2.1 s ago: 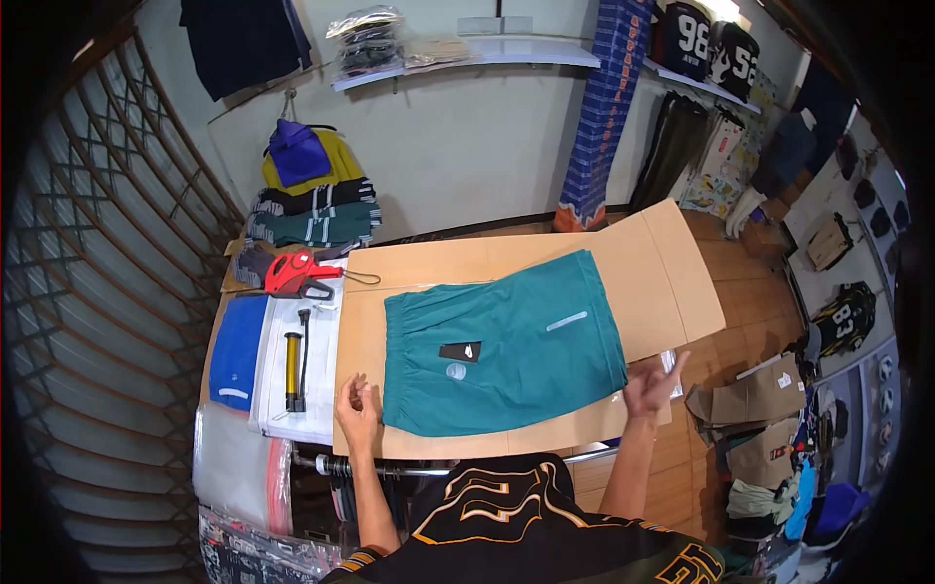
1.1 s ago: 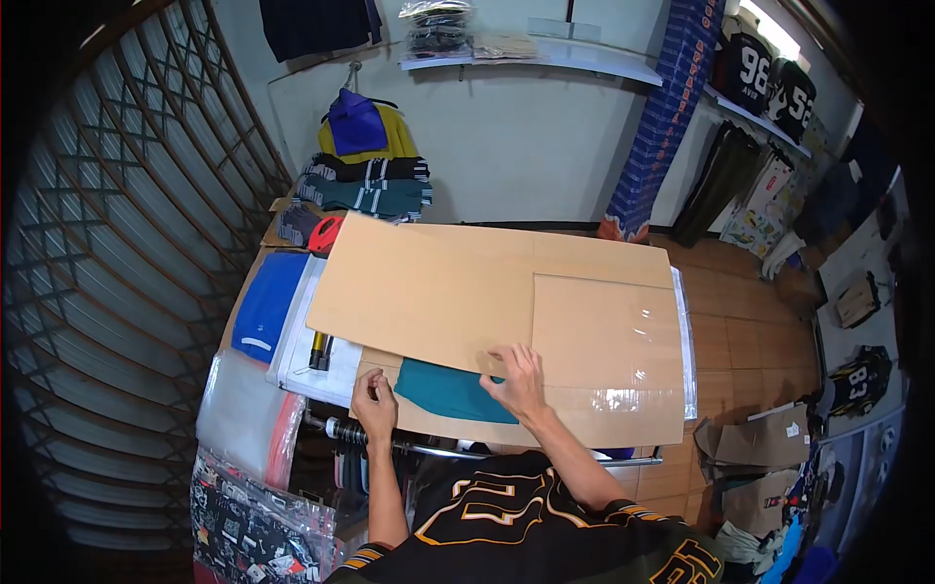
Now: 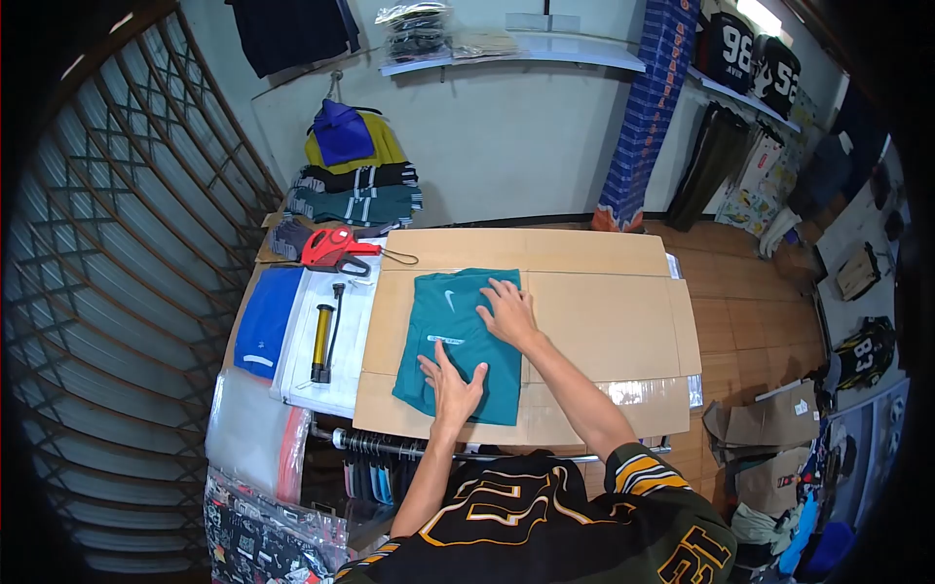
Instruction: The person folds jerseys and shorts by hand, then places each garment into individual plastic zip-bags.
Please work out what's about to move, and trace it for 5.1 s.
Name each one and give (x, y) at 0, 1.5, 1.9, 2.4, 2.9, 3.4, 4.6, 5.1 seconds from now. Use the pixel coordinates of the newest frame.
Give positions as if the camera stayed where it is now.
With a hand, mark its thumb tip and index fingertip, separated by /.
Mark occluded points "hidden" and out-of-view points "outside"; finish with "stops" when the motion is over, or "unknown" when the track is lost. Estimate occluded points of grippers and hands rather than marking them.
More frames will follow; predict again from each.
teal shorts: (462, 343) (480, 324) stops
clear plastic zip-bag with red strip: hidden hidden hidden (244, 432) (245, 431) (240, 430) (511, 377) (604, 360)
left hand: (484, 366)/(434, 341) (505, 339)/(472, 289) (398, 376)/(386, 367) (293, 438)/(280, 434) (284, 445)/(280, 443) (278, 436)/(275, 441) (556, 338)/(551, 347) (648, 351)/(639, 353)
right hand: (480, 310)/(484, 289) (596, 363)/(616, 343) (589, 342)/(613, 320) (573, 322)/(596, 300) (573, 321)/(595, 299) (573, 320)/(594, 300) (617, 336)/(622, 317) (646, 331)/(656, 304)

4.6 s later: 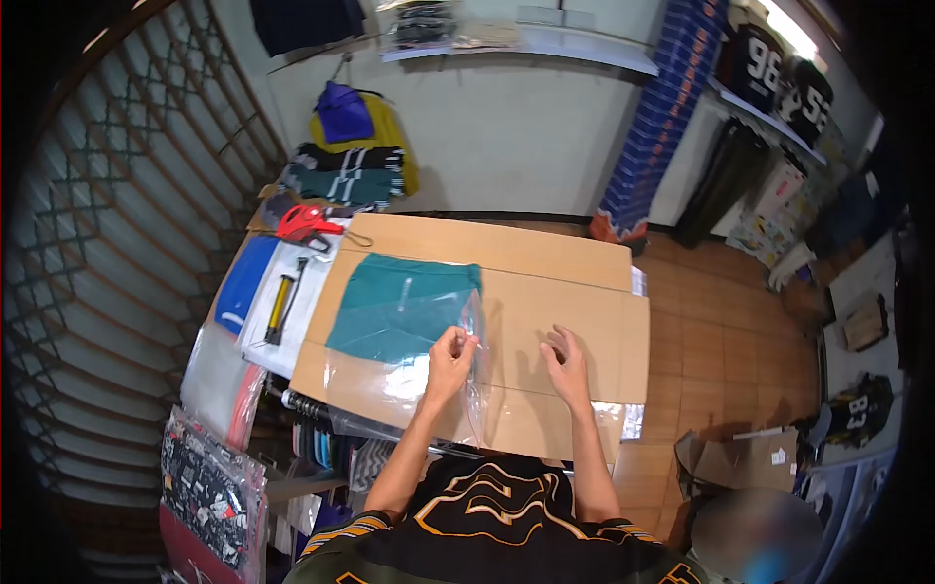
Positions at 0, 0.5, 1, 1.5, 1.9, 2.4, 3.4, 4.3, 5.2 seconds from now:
clear plastic zip-bag with red strip: (408, 365) (509, 367) (516, 364) (613, 316) (680, 324) (678, 346) (662, 345) (590, 348) (577, 343)
left hand: (473, 336)/(467, 344) (580, 368)/(568, 368) (581, 384)/(571, 378) (562, 385)/(567, 371) (609, 329)/(607, 311) (652, 291)/(639, 287) (641, 287)/(635, 285) (536, 279)/(540, 275) (452, 302)/(460, 276)
right hand: (543, 345)/(556, 326) (580, 346)/(600, 318) (595, 336)/(594, 326) (663, 360)/(663, 359) (684, 397)/(689, 395) (661, 394)/(669, 395) (643, 403)/(646, 410) (516, 393)/(520, 400) (504, 365)/(515, 358)

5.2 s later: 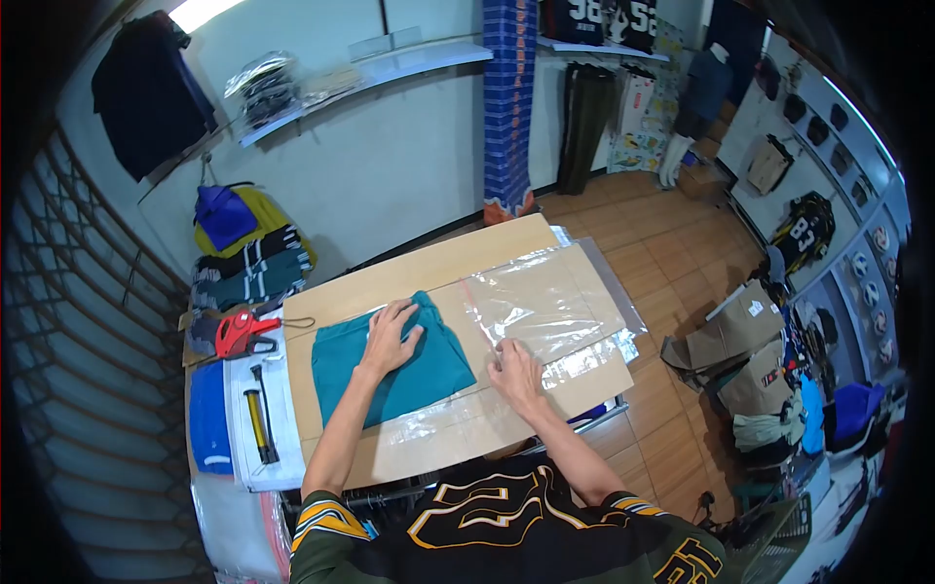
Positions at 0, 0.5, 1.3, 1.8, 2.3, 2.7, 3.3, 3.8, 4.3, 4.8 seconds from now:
teal shorts: (392, 361) (415, 353) (440, 335) (482, 323) (522, 316) (564, 299) (575, 296) (567, 300) (628, 277) (698, 214)
clear plastic zip-bag with red strip: (551, 304) (549, 303) (553, 304) (550, 302) (551, 309) (559, 305) (556, 304) (549, 306) (615, 284) (689, 223)
left hand: (420, 332)/(415, 306) (473, 357)/(469, 317) (446, 364)/(433, 325) (482, 366)/(456, 320) (479, 381)/(462, 324) (525, 359)/(506, 305) (538, 340)/(513, 297) (473, 329)/(470, 324) stops
right hand: (496, 361)/(501, 350) (494, 338)/(501, 340) (495, 360)/(503, 363) (493, 358)/(501, 361) (593, 349)/(595, 351) (640, 311)/(639, 316) (609, 280)/(602, 289) (605, 281)/(601, 283) (662, 242)/(656, 241) (712, 182)/(700, 174)

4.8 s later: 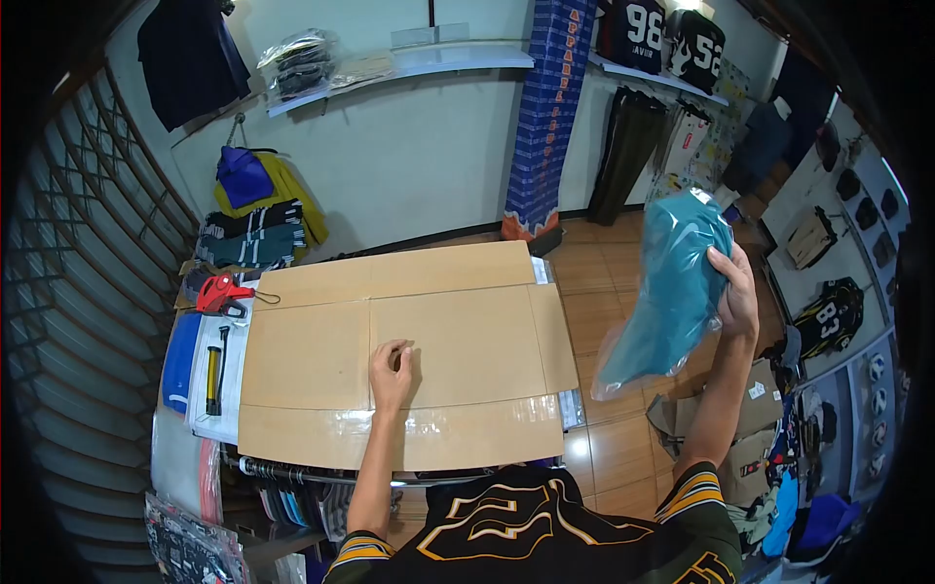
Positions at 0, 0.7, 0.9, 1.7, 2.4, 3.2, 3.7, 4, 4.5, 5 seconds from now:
teal shorts: (673, 288) (485, 349) (481, 351) (492, 341) (472, 366) (470, 371) stops
clear plastic zip-bag with red strip: (668, 295) (482, 360) (480, 362) (490, 352) (468, 377) (467, 383) stops
left hand: (408, 349)/(405, 344) (410, 403)/(390, 390) (418, 421)/(400, 401) (428, 412)/(429, 403) (395, 433)/(400, 423) (376, 432)/(376, 419) (377, 432)/(374, 424) (381, 432)/(376, 423) (385, 435)/(378, 424) (389, 437)/(385, 426)
right hand: (710, 249)/(699, 235) (502, 274)/(503, 262) (513, 300)/(516, 274) (541, 433)/(557, 421) (518, 463)/(522, 463) (517, 474)/(528, 470) (517, 473)/(531, 475) (511, 473)/(525, 474) (505, 472)/(521, 475) (503, 471)/(515, 476)

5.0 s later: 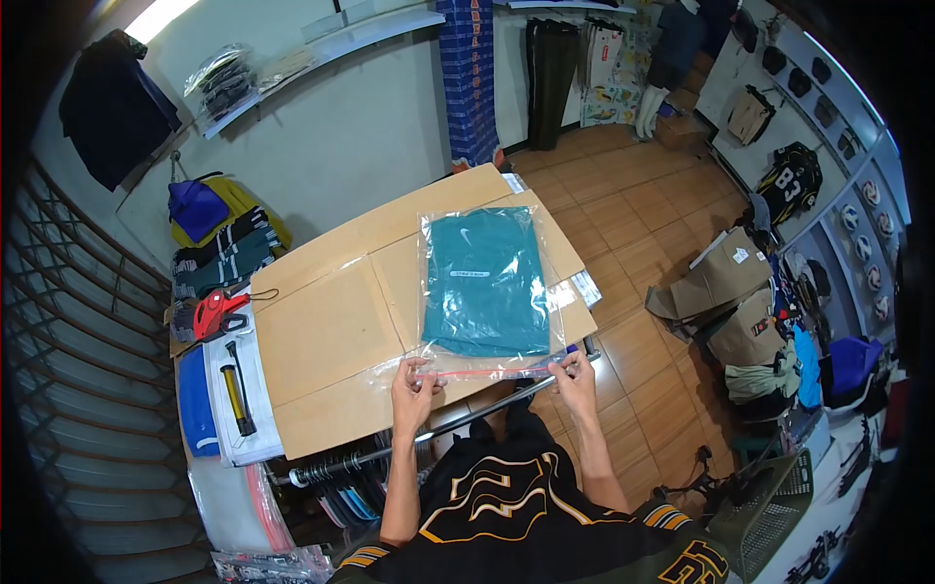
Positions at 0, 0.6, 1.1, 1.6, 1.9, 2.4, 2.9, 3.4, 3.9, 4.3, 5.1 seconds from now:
left hand: (433, 371)/(425, 363) (440, 370)/(437, 364) (447, 371)/(446, 366) (454, 371)/(453, 364) (453, 372)/(455, 366) (458, 372)/(460, 365) (466, 369)/(467, 361) (472, 368)/(470, 360) (474, 368)/(471, 359) (450, 367)/(440, 351) (458, 317)/(425, 296)
right hand: (550, 365)/(562, 365) (544, 365)/(553, 365) (540, 366)/(547, 366) (531, 366)/(540, 363) (532, 368)/(544, 365) (527, 365)/(538, 364) (522, 365)/(535, 365) (517, 366)/(532, 364) (514, 365)/(531, 363) (532, 362)/(553, 346) (540, 308)/(549, 285)

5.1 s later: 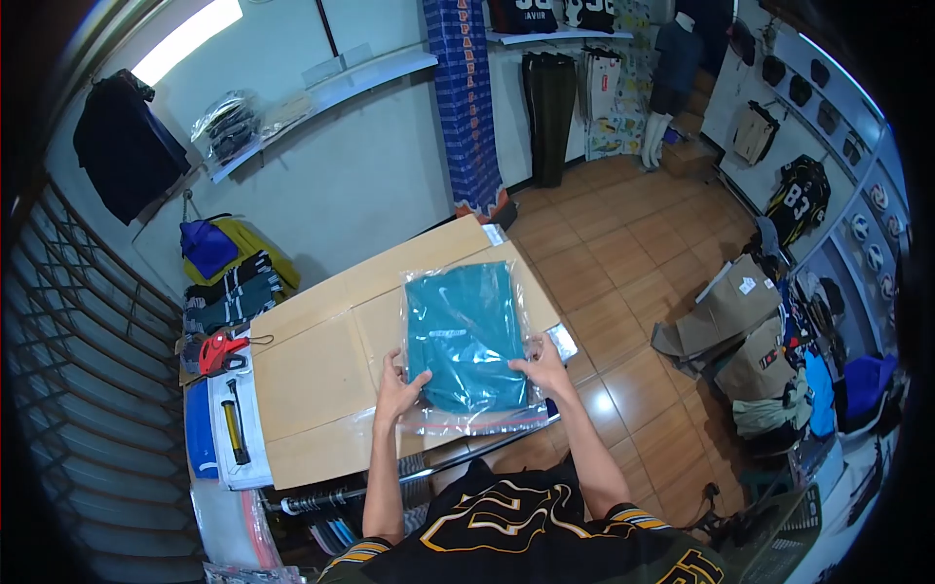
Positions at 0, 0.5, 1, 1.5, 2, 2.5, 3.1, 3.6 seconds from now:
teal shorts: (465, 337) (620, 348) (668, 318) (624, 220) (542, 176) (465, 125) (343, 79) (288, 103)
clear plastic zip-bag with red strip: (467, 349) (623, 360) (668, 329) (627, 227) (549, 180) (472, 128) (347, 82) (289, 108)
left hand: (428, 373)/(400, 351) (595, 359)/(586, 327) (647, 306)/(640, 290) (604, 213)/(598, 204) (527, 174)/(513, 172) (457, 133)/(438, 132) (327, 84)/(316, 77) (270, 121)/(263, 118)
right hand: (512, 364)/(524, 340) (659, 361)/(647, 340) (692, 321)/(687, 310) (648, 216)/(641, 213) (556, 165)/(545, 165) (476, 113)/(460, 114) (360, 69)/(347, 64) (306, 95)/(303, 94)

